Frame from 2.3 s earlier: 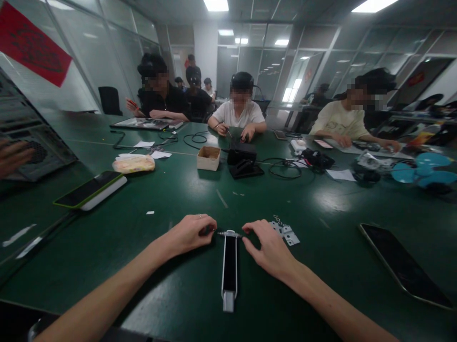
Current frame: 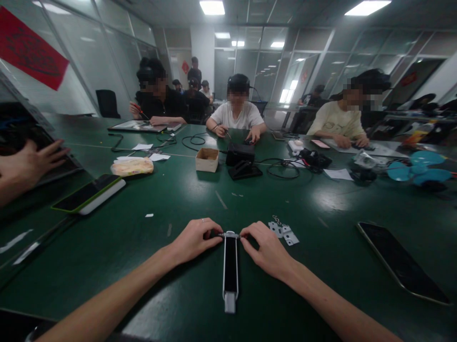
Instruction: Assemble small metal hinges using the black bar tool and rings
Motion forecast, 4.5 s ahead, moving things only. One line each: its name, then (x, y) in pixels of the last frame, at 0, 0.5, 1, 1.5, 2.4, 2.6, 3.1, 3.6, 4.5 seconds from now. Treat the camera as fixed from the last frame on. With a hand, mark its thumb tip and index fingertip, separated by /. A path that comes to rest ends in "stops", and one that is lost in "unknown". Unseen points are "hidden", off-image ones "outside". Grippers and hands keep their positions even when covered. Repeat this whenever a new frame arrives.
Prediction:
right hand: (243, 239)/(239, 238) (244, 239)/(239, 239) (292, 210)/(287, 212) (277, 216)/(279, 219) (287, 220)/(284, 222) (288, 220)/(285, 221) (285, 220)/(284, 213) (278, 218)/(273, 213) (250, 236)/(241, 230)

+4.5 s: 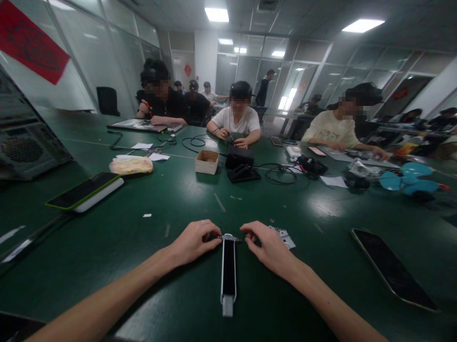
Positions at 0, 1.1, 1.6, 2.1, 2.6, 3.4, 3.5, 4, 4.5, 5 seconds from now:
right hand: (248, 239)/(239, 233) (245, 242)/(237, 236) (242, 245)/(236, 237) stops

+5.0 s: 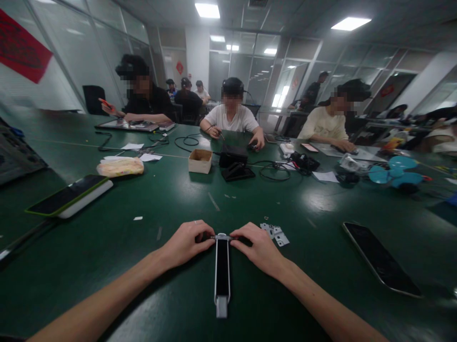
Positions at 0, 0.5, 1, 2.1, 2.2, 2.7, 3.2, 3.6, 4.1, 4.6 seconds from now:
small metal hinge plate: (281, 237) (281, 237) (281, 237) (281, 237) (281, 237) (281, 237) (281, 237) (281, 237) (285, 239) (295, 245)
right hand: (233, 243)/(229, 239) (233, 242)/(229, 240) (233, 242)/(229, 241) (229, 244)/(225, 233) (228, 244)/(224, 233) (224, 243)/(222, 234) (273, 217)/(269, 213) (283, 226)/(274, 226) (287, 241)/(287, 243) (274, 226)/(271, 226)

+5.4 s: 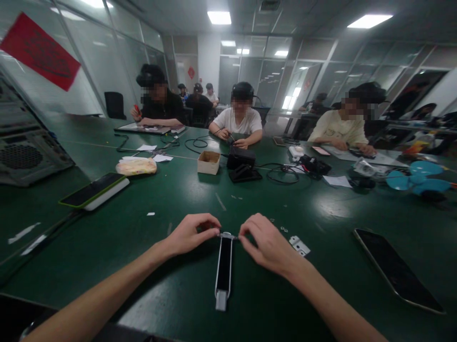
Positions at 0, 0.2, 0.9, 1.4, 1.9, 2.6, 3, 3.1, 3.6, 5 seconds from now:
small metal hinge plate: (272, 230) (272, 230) (272, 230) (272, 230) (272, 230) (271, 229) (230, 234) (223, 242) (205, 230) (213, 235)
left hand: (218, 231)/(220, 230) (223, 245)/(223, 246) (212, 229)/(216, 227) (215, 238)/(215, 236) (219, 237)/(219, 236) (214, 224)/(216, 224) (222, 237)/(224, 237) (224, 238)/(225, 240) (210, 223)/(210, 223) (212, 232)/(213, 232)
right hand: (246, 235)/(244, 236) (227, 249)/(226, 251) (243, 232)/(244, 234) (240, 240)/(238, 240) (238, 240)/(237, 240) (276, 224)/(280, 232) (239, 231)/(242, 242) (228, 241)/(231, 250) (244, 237)/(243, 240) (299, 231)/(302, 229)

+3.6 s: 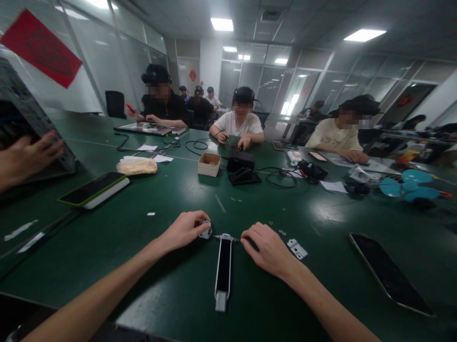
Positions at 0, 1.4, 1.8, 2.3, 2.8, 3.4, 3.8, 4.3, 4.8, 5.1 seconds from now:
small metal hinge plate: (206, 231) (213, 236) hidden hidden hidden hidden hidden hidden hidden hidden
small metal hinge plate: (297, 249) (297, 249) (295, 245) (261, 235) (244, 240) (243, 242) (240, 239) (241, 243) stops
left hand: (210, 225)/(210, 225) (212, 233)/(213, 234) (213, 238)/(215, 238) stops
right hand: (244, 239)/(242, 242) (297, 234)/(300, 232) (297, 249)/(298, 246) (256, 237)/(254, 234) (243, 242)/(239, 239) (236, 248)/(233, 240) (242, 244)/(238, 239) (238, 245)/(236, 243) (280, 221)/(276, 218) (272, 222)/(270, 222)

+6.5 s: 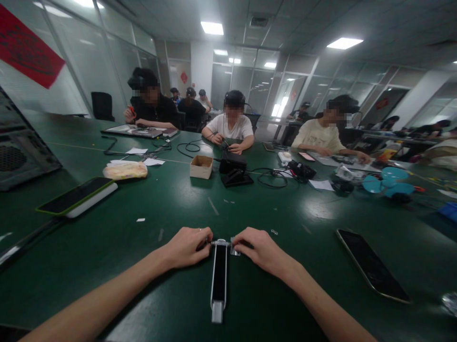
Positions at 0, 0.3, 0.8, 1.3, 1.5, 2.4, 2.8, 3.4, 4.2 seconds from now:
left hand: (209, 245)/(210, 245) (209, 245)/(211, 245) (208, 243)/(209, 241) (208, 239)/(209, 239) (211, 241)/(211, 241) (218, 242)/(215, 243) (208, 238)/(209, 238) (211, 242)/(212, 242) (210, 245)/(213, 244)
right hand: (237, 246)/(232, 247) (234, 248)/(230, 247) (257, 239)/(251, 235) (256, 236)/(252, 238) (246, 237)/(241, 236) (226, 256)/(219, 255) (242, 239)/(237, 240) (238, 247)/(235, 249) (236, 247)/(233, 248)

